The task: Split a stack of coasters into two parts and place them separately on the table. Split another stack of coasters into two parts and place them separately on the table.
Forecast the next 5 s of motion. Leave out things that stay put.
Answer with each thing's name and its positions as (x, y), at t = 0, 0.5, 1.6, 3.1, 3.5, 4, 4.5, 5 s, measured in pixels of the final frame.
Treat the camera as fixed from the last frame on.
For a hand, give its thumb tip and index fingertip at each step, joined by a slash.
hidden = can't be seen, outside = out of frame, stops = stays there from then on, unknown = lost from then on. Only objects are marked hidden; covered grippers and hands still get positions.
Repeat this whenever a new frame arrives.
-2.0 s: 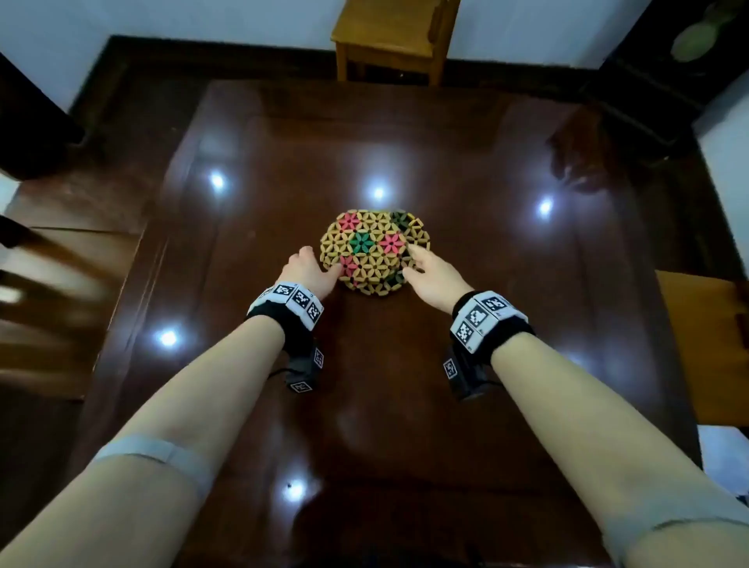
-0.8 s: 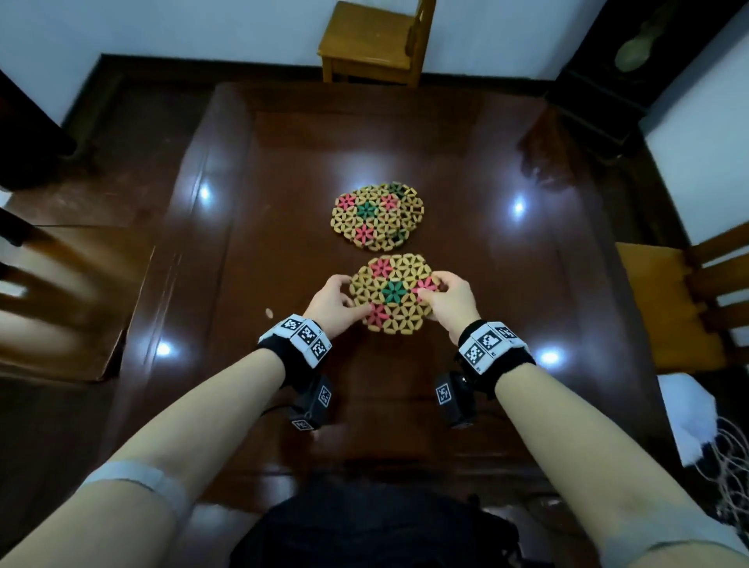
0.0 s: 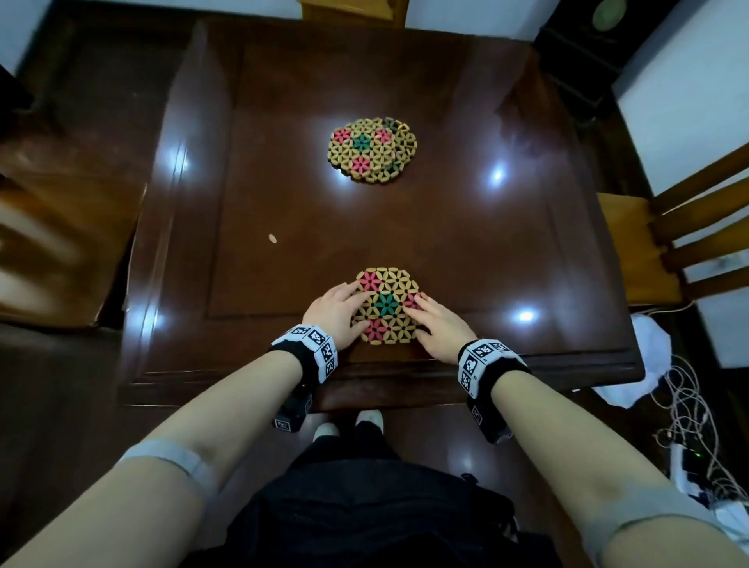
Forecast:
bamboo coaster with green center and pink flowers: (386, 305) (404, 316) (402, 321) stops
left hand: (369, 319)/(368, 286) (388, 337)/(384, 298) (372, 323)/(362, 293) (381, 339)/(372, 297) (373, 324)/(364, 292) (261, 304)/(269, 288) (119, 301)/(135, 302) (169, 266)/(184, 268)
right hand: (418, 325)/(405, 303) (429, 335)/(430, 303) (450, 326)/(445, 300) (429, 336)/(440, 304) (427, 325)/(438, 295) (365, 294)/(365, 274) (215, 311)/(228, 295) (240, 297)/(247, 292)

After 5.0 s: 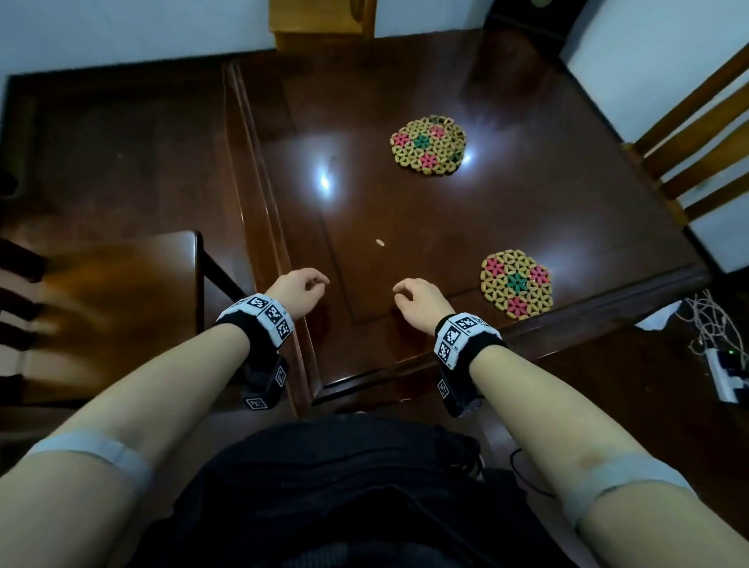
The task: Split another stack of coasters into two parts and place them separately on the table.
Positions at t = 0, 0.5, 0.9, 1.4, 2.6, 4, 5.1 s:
bamboo coaster with green center and pink flowers: (421, 144) (421, 144) (421, 144) (421, 144) (420, 142) (332, 179) (306, 182)
left hand: (322, 284)/(330, 284) (335, 240)/(344, 245) (324, 227)/(328, 229) (349, 196)/(350, 194) (408, 139)/(416, 115) (310, 170)/(337, 168) (288, 168)/(311, 173)
right hand: (397, 294)/(392, 290) (394, 281)/(387, 278) (397, 280)/(391, 273) (413, 267)/(410, 262) (434, 146)/(455, 153) (316, 210)/(333, 197) (290, 206)/(309, 198)

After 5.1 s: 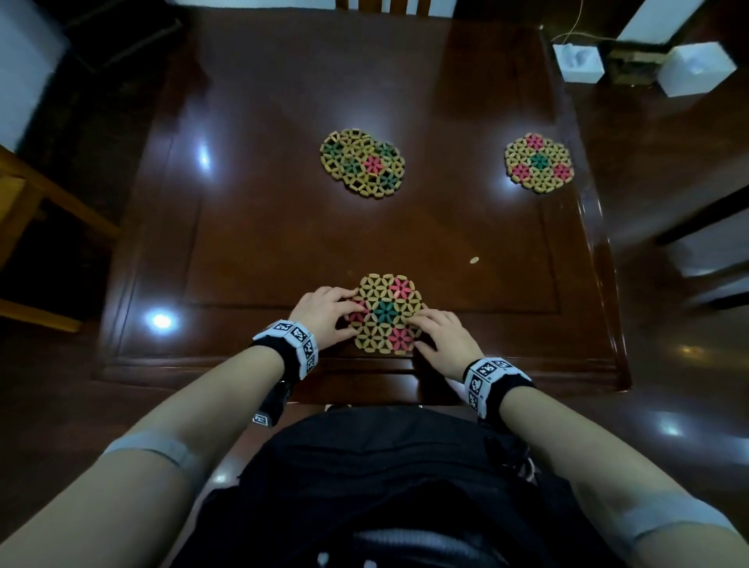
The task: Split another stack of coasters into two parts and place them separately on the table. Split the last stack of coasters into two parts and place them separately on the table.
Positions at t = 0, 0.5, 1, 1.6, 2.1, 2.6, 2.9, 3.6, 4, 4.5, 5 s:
left hand: (358, 328)/(365, 304) (355, 333)/(365, 307) (349, 330)/(365, 307) (348, 328)/(365, 301) (316, 293)/(324, 284) (253, 296)/(259, 295) (159, 294)/(166, 296) (17, 281)/(31, 284) (90, 190)/(86, 195) (173, 141)/(174, 149) (243, 105)/(260, 107)
right hand: (417, 339)/(407, 316) (422, 349)/(408, 320) (422, 352)/(409, 320) (420, 345)/(408, 321) (434, 296)/(428, 289) (348, 288)/(347, 293) (270, 302)/(274, 307) (94, 289)/(108, 297) (139, 223)/(148, 238) (190, 202)/(189, 211) (250, 161)/(264, 172)

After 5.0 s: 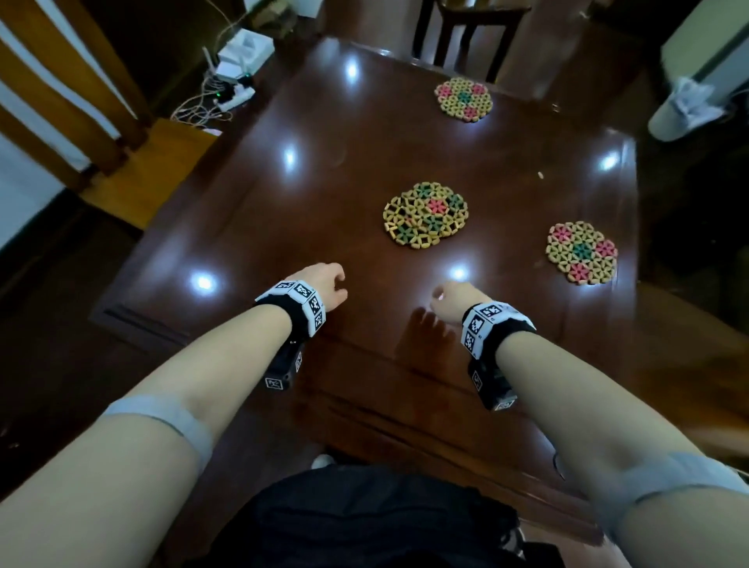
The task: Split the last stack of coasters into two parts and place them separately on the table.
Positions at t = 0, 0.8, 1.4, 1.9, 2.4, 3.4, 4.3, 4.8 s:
bamboo coaster with pink center and green flowers: (437, 208) (431, 204) (392, 243) (342, 332) (347, 340) (351, 358) stops
left hand: (346, 290)/(342, 278) (413, 223)/(404, 183) (376, 234)/(365, 224) (320, 313)/(318, 303) (327, 328)/(329, 301) (323, 365)/(340, 333) (323, 362)/(340, 330) (322, 366)/(338, 326)
right hand: (435, 299)/(433, 297) (450, 200)/(454, 208) (410, 238)/(417, 242) (370, 338)/(368, 342) (379, 355)/(395, 326) (367, 388)/(380, 353) stops

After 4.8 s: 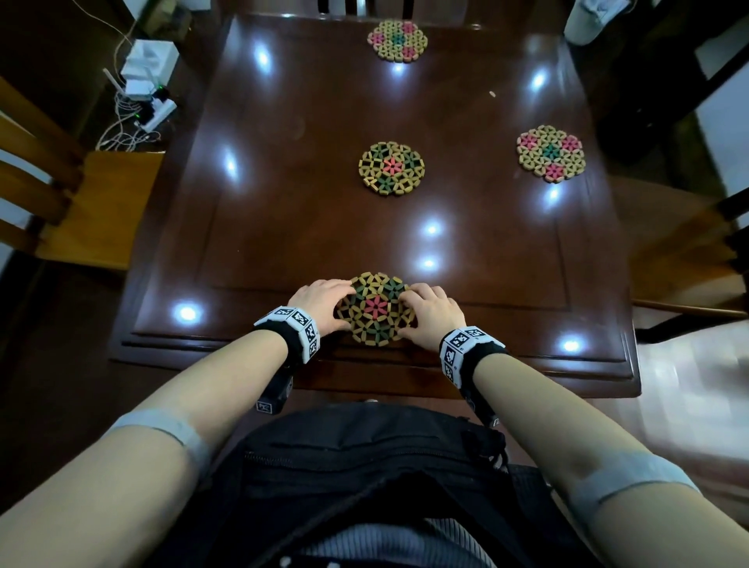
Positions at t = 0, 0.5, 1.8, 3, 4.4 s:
bamboo coaster with pink center and green flowers: (391, 167) (391, 167) (370, 200) (84, 310) (183, 158)
left hand: (353, 323)/(355, 284) (340, 237)/(338, 221) (350, 195)/(345, 188) (71, 293)/(78, 281) (189, 142)/(199, 141)
right hand: (397, 329)/(400, 293) (418, 253)/(421, 233) (396, 195)/(397, 206) (122, 297)/(116, 309) (197, 174)/(199, 174)

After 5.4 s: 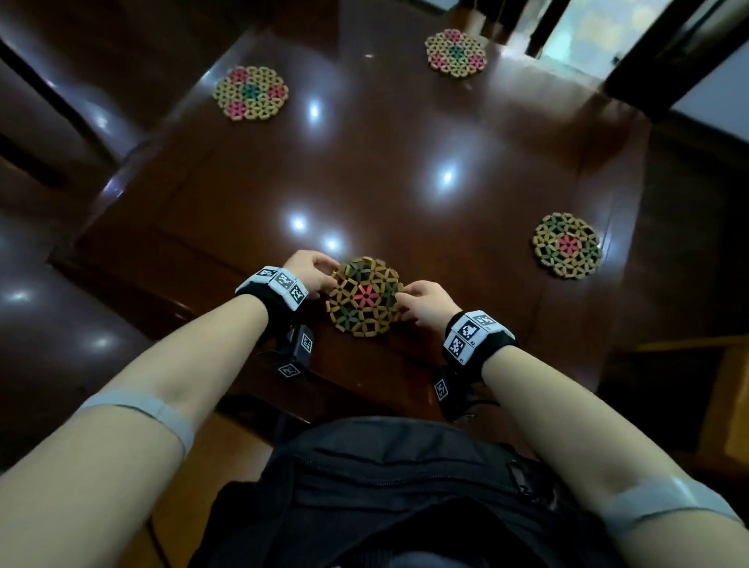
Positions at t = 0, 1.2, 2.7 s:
bamboo coaster with pink center and green flowers: (365, 296) (307, 298) (298, 314)
left hand: (335, 286)/(339, 270) (281, 302)/(313, 257) (270, 314)/(310, 276)
right hand: (396, 293)/(395, 295) (309, 318)/(338, 271) (307, 345)/(331, 292)

